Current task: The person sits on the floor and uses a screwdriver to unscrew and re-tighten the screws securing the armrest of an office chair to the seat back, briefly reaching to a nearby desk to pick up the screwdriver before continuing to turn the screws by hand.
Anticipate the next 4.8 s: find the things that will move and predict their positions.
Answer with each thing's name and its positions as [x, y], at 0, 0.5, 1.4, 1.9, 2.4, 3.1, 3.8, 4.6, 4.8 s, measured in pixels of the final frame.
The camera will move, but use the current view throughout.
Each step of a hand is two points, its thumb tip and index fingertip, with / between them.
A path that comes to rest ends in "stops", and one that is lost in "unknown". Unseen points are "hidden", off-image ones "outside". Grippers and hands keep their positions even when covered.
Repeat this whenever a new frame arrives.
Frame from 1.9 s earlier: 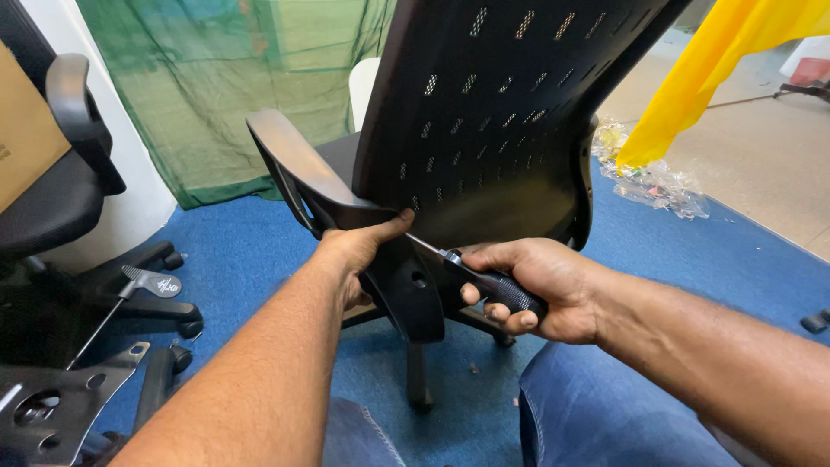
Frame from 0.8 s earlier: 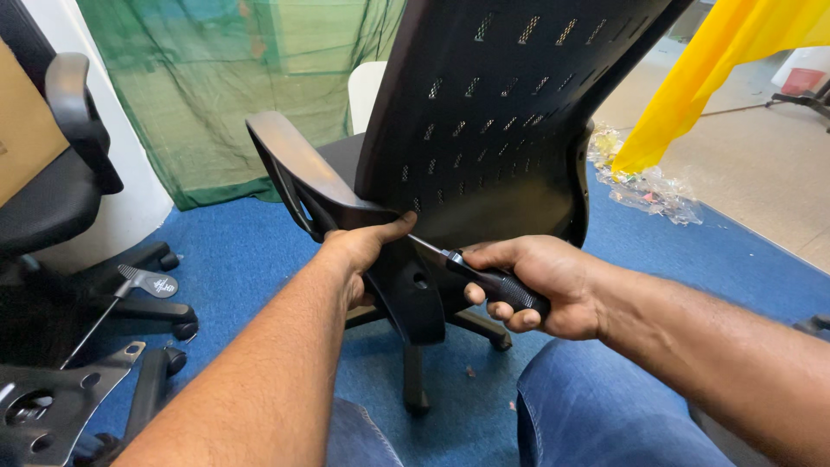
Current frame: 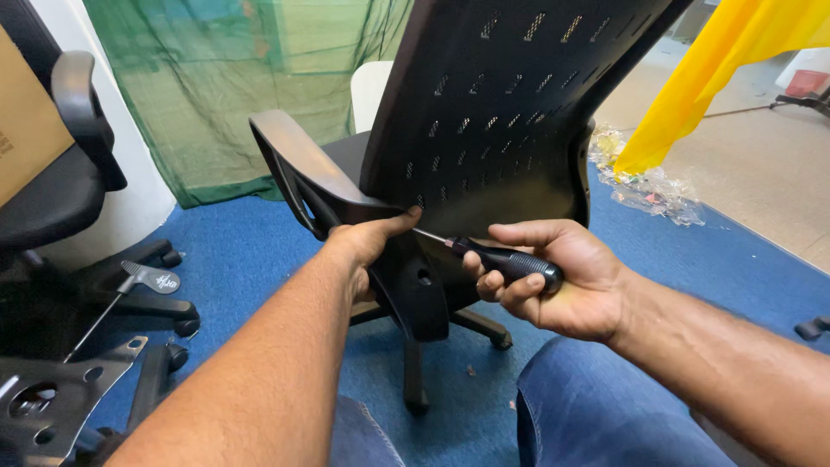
black-handled screwdriver: [489, 257] [489, 271] [495, 265] [488, 268] [485, 279] [491, 272] [489, 264] [487, 276] [485, 274]
right hand: [502, 231]/[462, 247] [476, 254]/[449, 247] [481, 252]/[456, 246] [483, 252]/[453, 249] [460, 265]/[444, 252] [484, 253]/[454, 252] [494, 240]/[466, 251] [474, 249]/[453, 265] [464, 259]/[453, 261]

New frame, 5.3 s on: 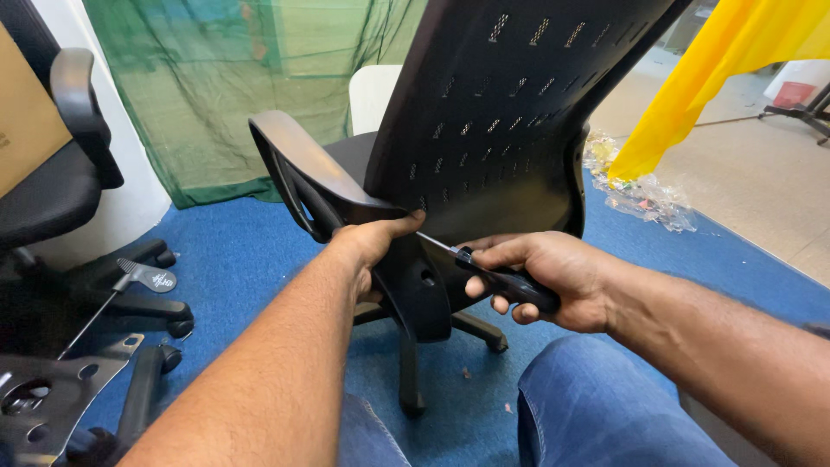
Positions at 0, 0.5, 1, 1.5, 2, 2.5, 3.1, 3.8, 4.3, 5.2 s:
right hand: [482, 252]/[455, 254] [480, 256]/[463, 251] [478, 256]/[459, 251] [475, 264]/[455, 258] [474, 258]/[453, 252] [468, 260]/[451, 253] stops

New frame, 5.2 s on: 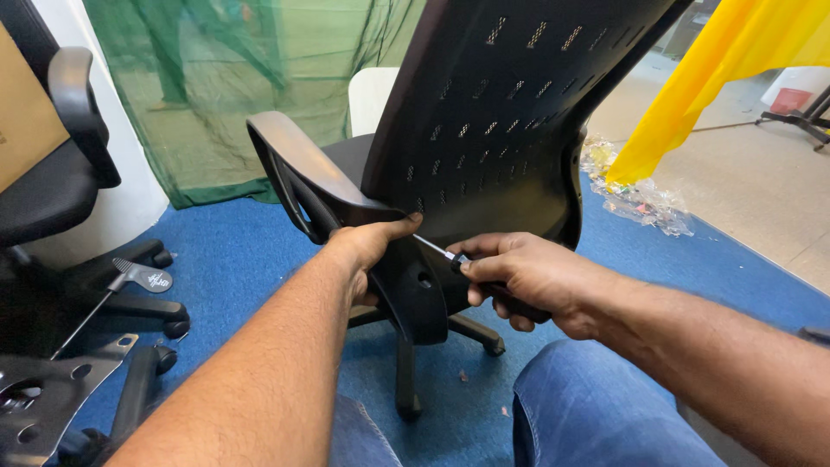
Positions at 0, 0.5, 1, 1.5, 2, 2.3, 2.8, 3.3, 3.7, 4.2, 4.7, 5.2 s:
black-handled screwdriver: [482, 279] [490, 257] [475, 265] [484, 254] [475, 270] [475, 273] [479, 269] [473, 279] [477, 283] [478, 282] [480, 280] [474, 283]
left hand: [422, 216]/[394, 235] [419, 211]/[397, 239] [420, 212]/[395, 241] [416, 210]/[390, 233] [418, 215]/[391, 231] [417, 215]/[390, 228] [422, 211]/[401, 227] [418, 214]/[407, 242] stops
right hand: [464, 267]/[445, 258] [524, 239]/[477, 251] [483, 276]/[463, 252] [513, 233]/[467, 256] [469, 273]/[457, 268] [495, 254]/[483, 281] [494, 262]/[487, 279] [482, 267]/[471, 285] [484, 266]/[473, 285] [477, 257]/[464, 284] [487, 265]/[480, 293] [480, 257]/[464, 292]

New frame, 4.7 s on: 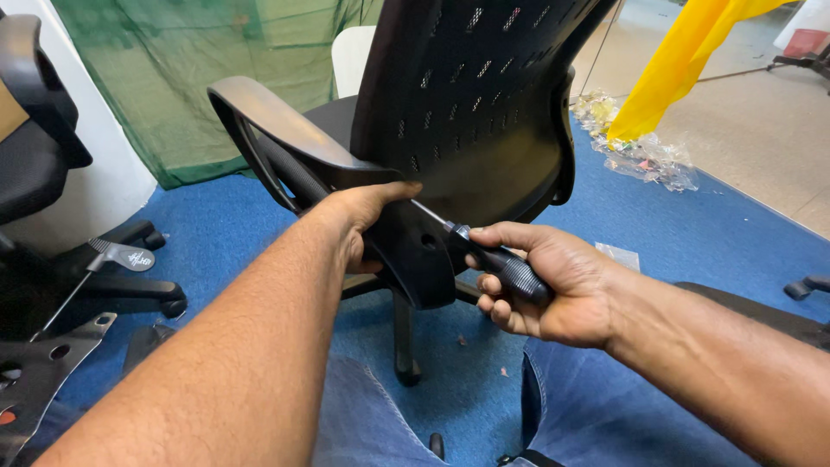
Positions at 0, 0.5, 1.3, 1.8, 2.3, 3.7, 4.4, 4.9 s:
black-handled screwdriver: [481, 250] [474, 254] [463, 256] [474, 247] [468, 259] [487, 230] [485, 240] [481, 234]
left hand: [421, 181]/[407, 214] [413, 187]/[404, 211] [403, 183]/[391, 211] [416, 182]/[408, 206] [418, 190]/[410, 212] [433, 179]/[370, 196] [431, 182]/[361, 198] [427, 181]/[362, 197]
right hand: [488, 235]/[481, 265] [480, 227]/[464, 264] [469, 238]/[442, 266] [488, 232]/[462, 248] [474, 245]/[438, 265] [511, 195]/[452, 225] [504, 218]/[485, 245] [498, 213]/[491, 239]

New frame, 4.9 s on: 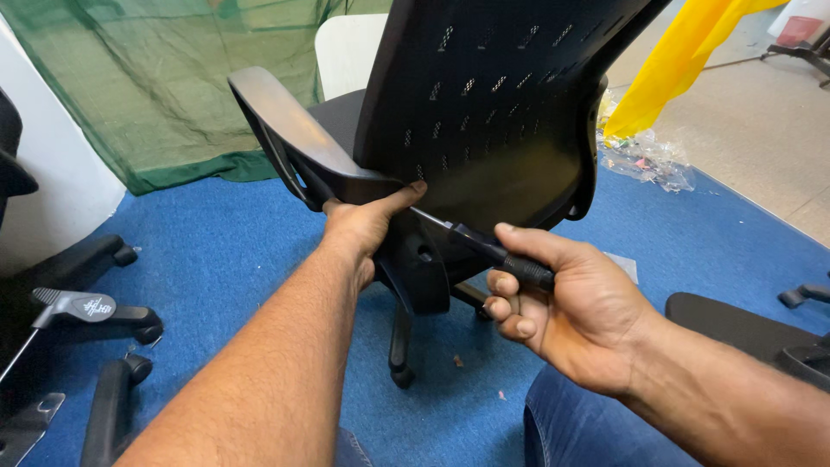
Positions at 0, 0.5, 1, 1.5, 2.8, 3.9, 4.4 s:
right hand: [501, 225]/[493, 251] [494, 238]/[466, 252] [522, 208]/[495, 249] [509, 223]/[453, 261] [502, 236]/[495, 266] [512, 242]/[487, 266] [519, 248]/[499, 273]

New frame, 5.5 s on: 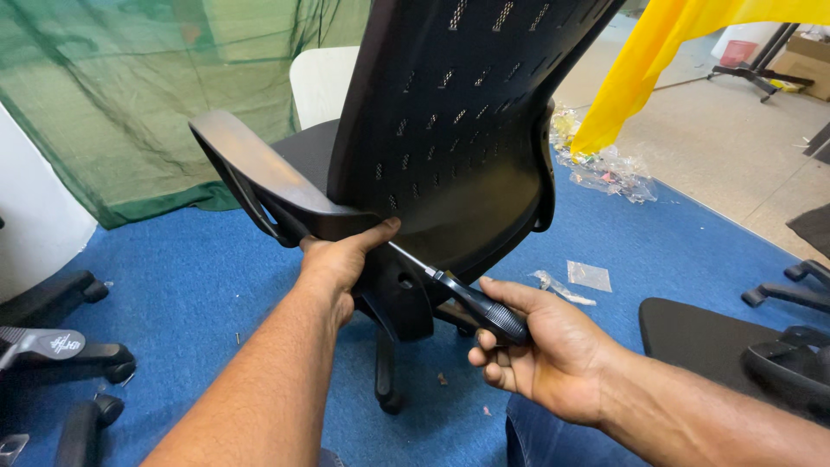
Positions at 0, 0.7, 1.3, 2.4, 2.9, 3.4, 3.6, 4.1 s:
black-handled screwdriver: [459, 291] [458, 291] [464, 276] [465, 280] [466, 278] [466, 278] [466, 272] [467, 266]
right hand: [487, 280]/[468, 309] [485, 287]/[473, 306] [507, 266]/[499, 297] [504, 270]/[492, 294] [512, 262]/[484, 295] [519, 257]/[474, 299] [493, 258]/[468, 266] [504, 259]/[496, 275]

